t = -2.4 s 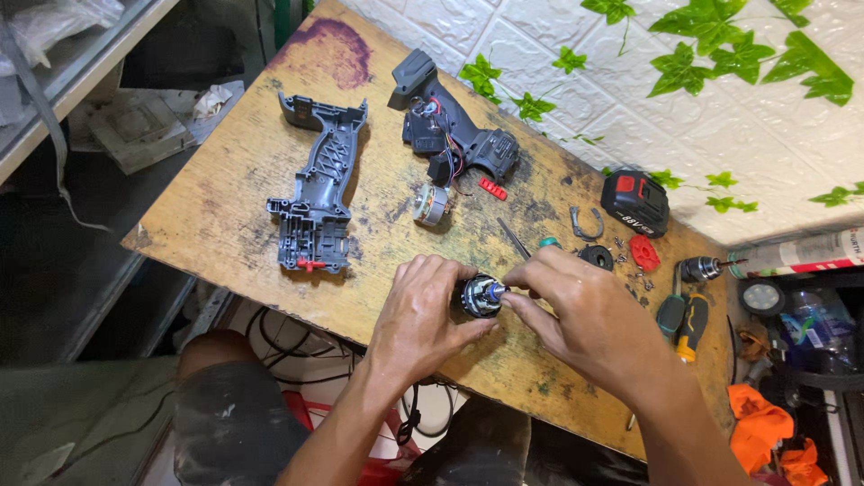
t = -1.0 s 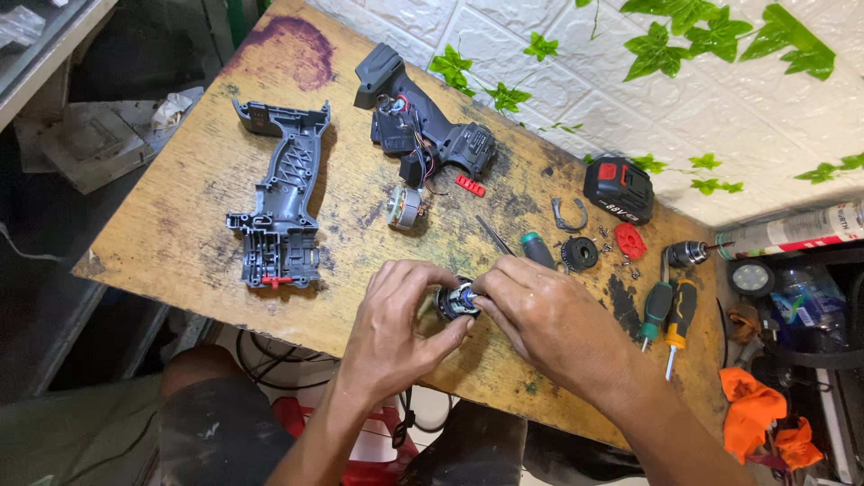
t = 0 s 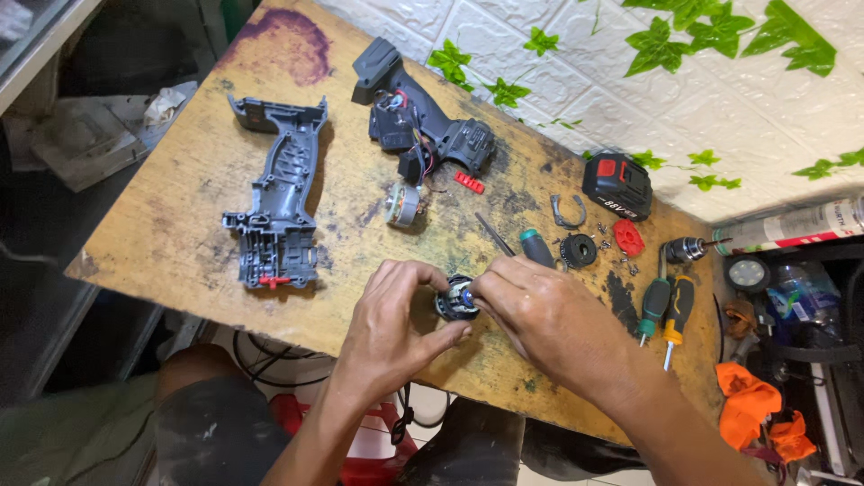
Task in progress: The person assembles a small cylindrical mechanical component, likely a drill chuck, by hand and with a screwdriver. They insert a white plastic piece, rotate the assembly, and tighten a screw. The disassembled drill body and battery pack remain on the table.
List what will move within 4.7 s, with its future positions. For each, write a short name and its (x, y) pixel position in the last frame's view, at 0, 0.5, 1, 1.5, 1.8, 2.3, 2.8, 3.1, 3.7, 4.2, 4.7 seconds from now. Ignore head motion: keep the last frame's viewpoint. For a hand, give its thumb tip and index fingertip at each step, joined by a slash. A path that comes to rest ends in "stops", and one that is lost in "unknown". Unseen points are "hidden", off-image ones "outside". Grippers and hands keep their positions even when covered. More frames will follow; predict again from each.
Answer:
left hand: (465, 327)/(442, 295) (466, 326)/(446, 292) (476, 332)/(450, 285) (470, 328)/(461, 273) (477, 328)/(461, 275) (476, 321)/(456, 283) (472, 319)/(450, 292) (456, 330)/(463, 313) (485, 329)/(452, 273) (475, 325)/(455, 284) (477, 327)/(460, 277)
right hand: (476, 302)/(486, 304) (476, 301)/(496, 305) (499, 309)/(500, 310) (497, 309)/(496, 310) (498, 307)/(496, 309) (477, 308)/(493, 312) (478, 306)/(498, 311) (486, 309)/(496, 312) stops

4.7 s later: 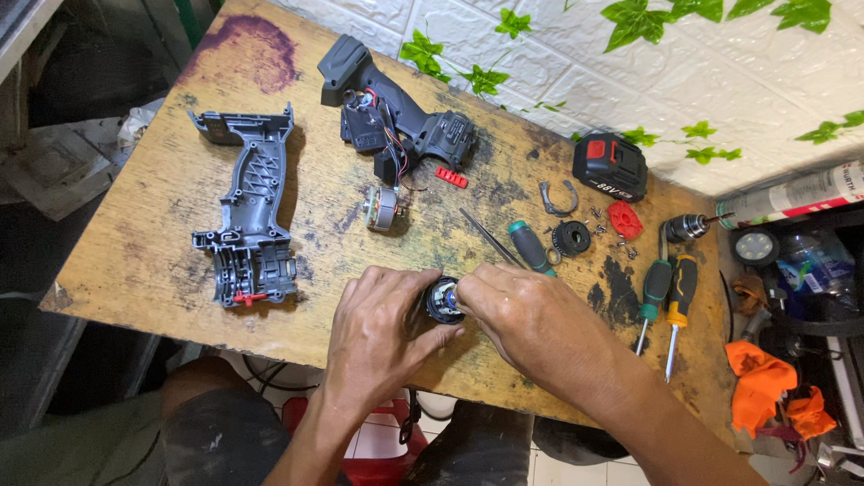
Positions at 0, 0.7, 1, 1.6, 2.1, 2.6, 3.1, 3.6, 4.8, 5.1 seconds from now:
black cylindrical drill gearbox assembly: (444, 300) (447, 302) (450, 302) (457, 305) (456, 303) (462, 309) (467, 310) (467, 308) (470, 312) (473, 313)
left hand: (461, 330)/(440, 279) (457, 337)/(436, 317) (449, 321)/(445, 315) (467, 331)/(439, 261) (461, 324)/(452, 275) (464, 294)/(478, 282) (468, 300)/(482, 295) (468, 303)/(471, 298) (472, 331)/(443, 273) (476, 331)/(448, 271)
right hand: (469, 310)/(478, 314) (470, 310)/(486, 318) (475, 310)/(484, 314) (471, 312)/(482, 313) (482, 310)/(481, 310) (484, 316)/(477, 317) (494, 320)/(472, 310) (506, 314)/(502, 269) (470, 335)/(474, 283) (481, 334)/(474, 289)

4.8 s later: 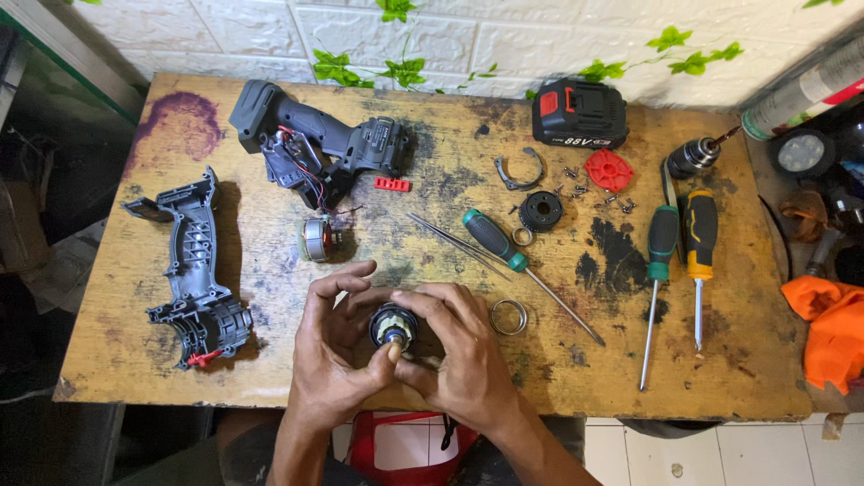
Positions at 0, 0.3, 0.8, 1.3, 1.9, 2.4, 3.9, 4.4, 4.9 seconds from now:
black cylindrical drill gearbox assembly: (393, 328) (393, 329) (385, 329) (377, 334) (366, 338) (367, 341) (371, 341) (364, 342) (373, 340)
left hand: (396, 348)/(363, 293) (398, 348)/(365, 290) (396, 348)/(366, 293) (386, 357)/(362, 297) (381, 369)/(357, 300) (383, 369)/(355, 300) (381, 371)/(359, 295) (388, 365)/(354, 296) (392, 368)/(363, 296)
right hand: (386, 355)/(395, 296) (391, 354)/(401, 301) (375, 355)/(395, 314) (367, 358)/(385, 321) (368, 363)/(382, 324) (370, 365)/(384, 326) (384, 360)/(382, 334) (371, 368)/(375, 328) (374, 363)/(375, 330)

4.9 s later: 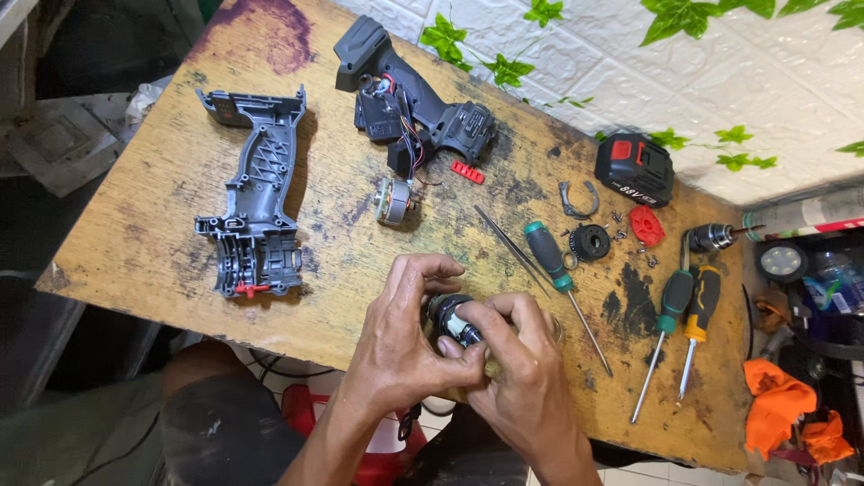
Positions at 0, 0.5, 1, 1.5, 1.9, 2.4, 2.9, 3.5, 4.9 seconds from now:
left hand: (471, 352)/(458, 274) (478, 351)/(458, 275) (479, 344)/(479, 302) (466, 307)/(470, 296) (470, 299)/(469, 291) (466, 296)/(452, 296) (466, 303)/(451, 303) (465, 297)/(455, 276) (456, 355)/(447, 276)
right hand: (447, 343)/(460, 311) (445, 352)/(460, 310) (482, 369)/(513, 328) (574, 339)/(580, 328) (574, 330)/(578, 318) (494, 342)/(489, 327) (493, 348)/(480, 331) (440, 327)/(466, 281) (464, 330)/(454, 302)

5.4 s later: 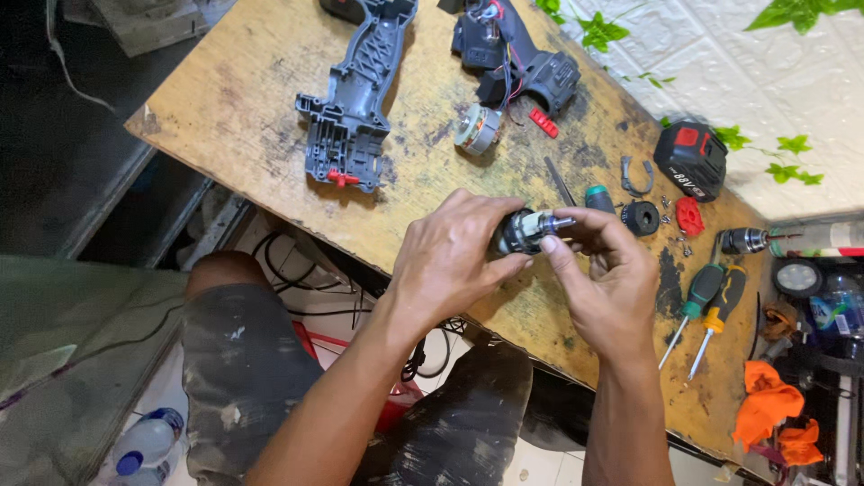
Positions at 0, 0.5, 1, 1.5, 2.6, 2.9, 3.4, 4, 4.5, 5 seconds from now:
left hand: (522, 260)/(523, 202) (517, 267)/(521, 206) (525, 263)/(529, 207) (527, 262)/(531, 204) (536, 255)/(527, 203) (538, 260)/(528, 206) (540, 258)/(522, 203) (546, 259)/(511, 208) (534, 247)/(520, 225) (532, 254)/(530, 216)
right hand: (545, 239)/(555, 210) (542, 246)/(555, 216) (559, 248)/(561, 216) (566, 230)/(549, 225) (561, 226)/(560, 221) (560, 233)/(557, 223) (562, 232)/(558, 221) (554, 233)/(547, 222) (556, 230)/(553, 218) (562, 230)/(556, 221)

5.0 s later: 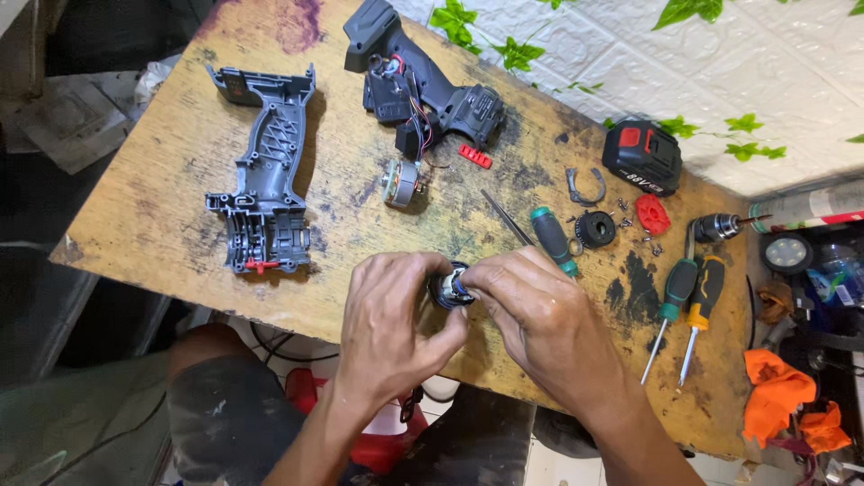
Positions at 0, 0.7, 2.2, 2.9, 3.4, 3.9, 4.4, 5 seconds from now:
black cylindrical drill gearbox assembly: (451, 286) (467, 291) (488, 300) (488, 299) (485, 297) (486, 300) (486, 294) (478, 292)
green and black handled screwdriver: (551, 239) (551, 239) (573, 241) (646, 222) (765, 285) (663, 269) (674, 294) (677, 296)
left hand: (457, 315)/(448, 278) (466, 310)/(463, 263) (487, 297)/(499, 282) (486, 296)/(498, 285) (484, 299)/(493, 284) (487, 301)/(494, 286) (483, 298)/(491, 285) (474, 300)/(484, 276)
right hand: (474, 292)/(466, 285) (481, 299)/(478, 291) (569, 273)/(580, 248) (644, 246)/(687, 201) (713, 303)/outside (615, 304)/(740, 283) (619, 317)/(761, 313) (624, 320)/(763, 320)

